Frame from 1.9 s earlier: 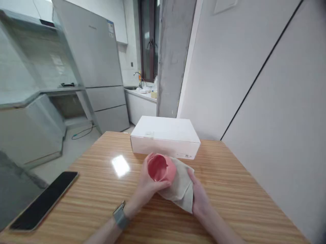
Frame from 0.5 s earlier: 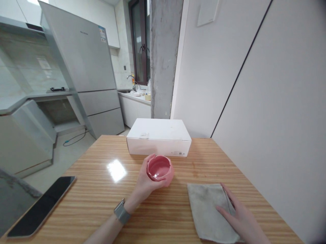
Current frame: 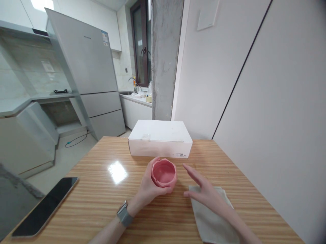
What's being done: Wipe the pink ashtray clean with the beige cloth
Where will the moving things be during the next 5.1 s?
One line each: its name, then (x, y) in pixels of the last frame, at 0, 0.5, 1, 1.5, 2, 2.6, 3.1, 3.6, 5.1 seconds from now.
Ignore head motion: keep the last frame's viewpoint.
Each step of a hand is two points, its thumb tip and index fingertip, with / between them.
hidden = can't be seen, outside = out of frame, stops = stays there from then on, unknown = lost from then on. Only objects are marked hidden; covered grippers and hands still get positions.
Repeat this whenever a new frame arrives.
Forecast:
pink ashtray: (164, 174) (170, 181) (191, 172) (201, 169) stops
left hand: (171, 188)/(160, 158) (175, 201)/(165, 161) (167, 179)/(165, 162) (165, 177)/(165, 164) (164, 175)/(165, 166) (162, 188)/(160, 187) (165, 206)/(165, 214) (165, 209)/(168, 216) (166, 209)/(168, 217)
right hand: (186, 193)/(184, 165) (174, 203)/(170, 163) (191, 183)/(194, 160) (199, 176)/(204, 160) (201, 177)/(207, 158) (172, 193)/(173, 198) (165, 211)/(166, 216) stops

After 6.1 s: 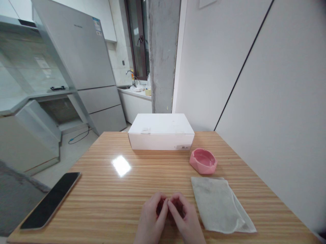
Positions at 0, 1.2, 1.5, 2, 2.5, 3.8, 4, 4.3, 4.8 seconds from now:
pink ashtray: (203, 161) (203, 161) (203, 161) (203, 161) (203, 161) (138, 162) (120, 161) (111, 160) (112, 160)
left hand: (168, 200)/(170, 207) (169, 200)/(171, 207) (169, 201)/(171, 208) (169, 200)/(171, 207) (171, 194)/(172, 198) (143, 170)/(132, 151) (126, 168)/(113, 152) (118, 164)/(103, 152) (127, 168)/(119, 154)
right hand: (168, 201)/(168, 207) (168, 202)/(168, 207) (168, 202)/(167, 207) (168, 201)/(167, 207) (171, 201)/(170, 214) (170, 202)/(171, 218) (171, 202)/(171, 218) (172, 204)/(173, 221) (233, 214)/(235, 208)

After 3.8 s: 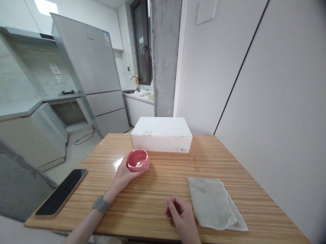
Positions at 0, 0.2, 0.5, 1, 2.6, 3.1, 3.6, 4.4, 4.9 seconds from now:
pink ashtray: (139, 161) (123, 161) (115, 159) stops
beige cloth: (214, 203) (214, 203) (214, 203) (212, 203) (110, 190) (106, 189) (98, 191) stops
left hand: (143, 169)/(134, 152) (127, 167)/(116, 152) (121, 163)/(107, 152) (129, 166)/(122, 153) (101, 190)/(102, 184) (104, 186)/(103, 177) (168, 193)/(171, 201) (166, 195)/(168, 202) (166, 194)/(168, 202)
right hand: (167, 198)/(167, 214) (167, 198)/(168, 214) (169, 200)/(169, 216) (225, 212)/(228, 207) (228, 207)/(231, 206) (213, 200)/(214, 197) (169, 197)/(168, 200) (167, 198)/(165, 202) (167, 197)/(165, 202)

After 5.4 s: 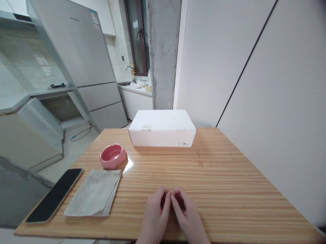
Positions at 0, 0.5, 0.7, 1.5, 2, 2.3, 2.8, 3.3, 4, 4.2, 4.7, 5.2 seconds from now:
left hand: (170, 194)/(174, 200) (170, 194)/(175, 199) (170, 194)/(175, 200) (170, 194)/(175, 200) (170, 193)/(175, 199) (170, 194)/(174, 200) (171, 194)/(175, 200) (170, 194)/(174, 200) (170, 194)/(174, 200) (170, 194)/(174, 200) (125, 159)/(109, 143) (122, 158)/(114, 147)

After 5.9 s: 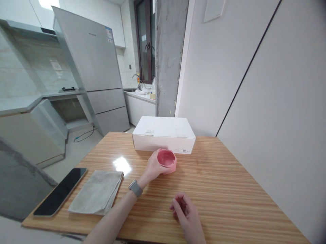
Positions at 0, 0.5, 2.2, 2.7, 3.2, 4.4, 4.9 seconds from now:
beige cloth: (98, 192) (98, 192) (184, 198) (193, 165) (176, 159) stops
left hand: (171, 169)/(166, 151) (172, 171)/(163, 148) (170, 180)/(162, 158) (172, 171)/(165, 151) (173, 177)/(168, 151) (173, 175)/(160, 148) (165, 157)/(170, 153)
right hand: (174, 199)/(173, 205) (174, 200)/(173, 205) (193, 187)/(186, 184) (199, 157)/(196, 156) (175, 167)/(173, 153) (172, 165)/(168, 170) (172, 170)/(168, 173)

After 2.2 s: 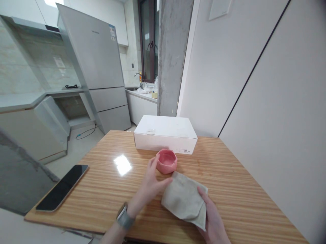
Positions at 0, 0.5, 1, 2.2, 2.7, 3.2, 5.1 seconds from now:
beige cloth: (185, 199) (195, 165) (178, 158) (177, 159) (179, 159) (175, 161) (175, 166)
left hand: (171, 180)/(163, 157) (173, 171)/(166, 150) (174, 177)/(169, 151) (173, 175)/(162, 148) (167, 156)/(171, 153) (163, 152)/(170, 151) (164, 155)/(175, 156)
right hand: (194, 187)/(187, 184) (200, 158)/(197, 157) (176, 167)/(174, 153) (173, 165)/(169, 170) (173, 170)/(169, 173) (167, 173)/(165, 176) (170, 173)/(164, 172)

